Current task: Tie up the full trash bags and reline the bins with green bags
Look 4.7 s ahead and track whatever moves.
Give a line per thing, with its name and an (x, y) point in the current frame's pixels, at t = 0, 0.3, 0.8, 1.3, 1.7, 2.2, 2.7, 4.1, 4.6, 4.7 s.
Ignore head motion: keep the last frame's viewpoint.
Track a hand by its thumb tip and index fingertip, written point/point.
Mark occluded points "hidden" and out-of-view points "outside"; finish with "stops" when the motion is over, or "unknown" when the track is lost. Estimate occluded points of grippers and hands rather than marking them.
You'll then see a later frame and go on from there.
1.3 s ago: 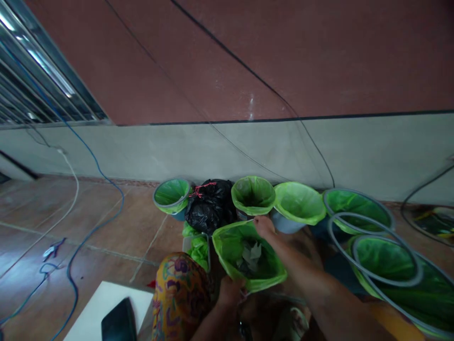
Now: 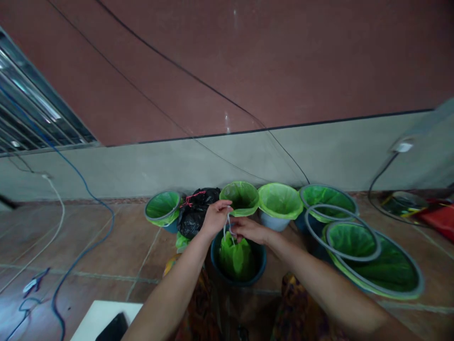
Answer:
filled green drawstring trash bag: (236, 256) (239, 247) (245, 246) (244, 252) stops
left hand: (230, 209)/(232, 204) (231, 223)/(233, 221) (242, 228)/(245, 233) (241, 234)/(242, 238) (242, 229)/(243, 240) (238, 235)/(239, 234) (236, 233)/(242, 231) (232, 229)/(231, 236) (240, 232)/(238, 234) (244, 238)/(242, 236)
right hand: (231, 231)/(227, 229) (232, 217)/(233, 220) (234, 211)/(233, 214) (235, 225)/(232, 228) (241, 225)/(237, 219) (254, 249)/(255, 251) (239, 234)/(236, 237) unknown

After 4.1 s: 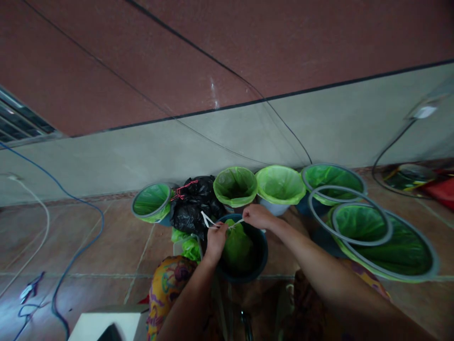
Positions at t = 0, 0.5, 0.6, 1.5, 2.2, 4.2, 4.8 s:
filled green drawstring trash bag: (239, 248) (240, 251) (240, 252) (240, 252) (240, 251) (226, 242) (191, 197)
left hand: (228, 225)/(227, 233) (237, 228)/(235, 229) (241, 234)/(240, 232) (235, 227)/(233, 226) (232, 227)/(235, 225) (208, 223)/(210, 222) (185, 200)/(177, 187)

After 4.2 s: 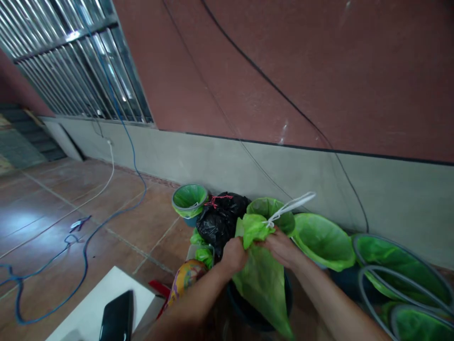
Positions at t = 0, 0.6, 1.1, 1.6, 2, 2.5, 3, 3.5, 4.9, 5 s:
filled green drawstring trash bag: (260, 270) (228, 211) stops
empty green bin liner: (203, 253) (203, 253) (203, 253) (203, 253) (203, 253) (200, 258) (218, 229) (251, 232) (276, 273) (278, 285)
left hand: (244, 242)/(243, 241) (222, 209)/(218, 194) (220, 229)/(222, 215) (221, 226)/(221, 215) (198, 257)/(197, 252) (206, 276)/(196, 265) (207, 267)/(205, 262) (235, 223)/(242, 219) (221, 256)/(226, 252) (224, 260)/(229, 253)
right hand: (256, 235)/(253, 233) (232, 208)/(238, 198) (226, 215)/(228, 208) (226, 217)/(226, 212) (222, 224)/(223, 219) (207, 251)/(205, 252) (222, 213)/(224, 210) (249, 218)/(240, 211) (362, 337)/(346, 327) outside

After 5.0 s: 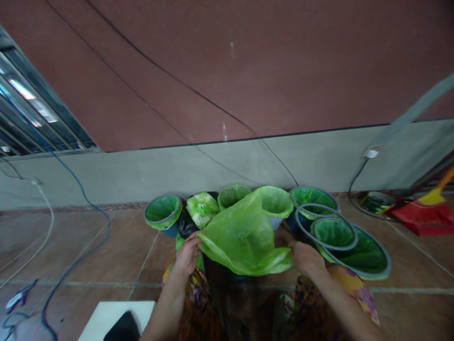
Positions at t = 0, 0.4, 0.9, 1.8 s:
empty green bin liner: (243, 237) (250, 244) (248, 267) (256, 234)
left hand: (202, 238)/(206, 233) (221, 238)/(221, 227) (214, 240)/(216, 225) (202, 232)/(202, 226)
right hand: (294, 250)/(288, 252) (229, 259)/(231, 255) (278, 218)/(272, 213) (319, 214)/(313, 204)

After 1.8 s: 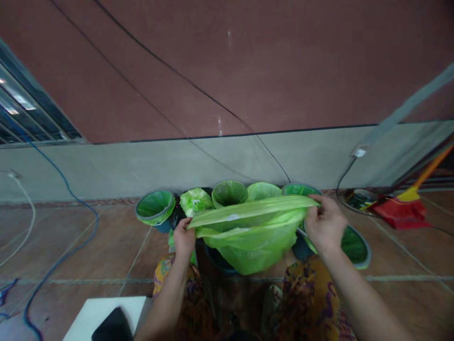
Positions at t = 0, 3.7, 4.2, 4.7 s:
empty green bin liner: (250, 232) (221, 247) (222, 248) (232, 245)
left hand: (195, 230)/(196, 224) (202, 236)/(205, 243) unknown
right hand: (311, 212)/(305, 203) (245, 242)/(241, 237) (245, 233)/(240, 238) (264, 233)/(261, 227)

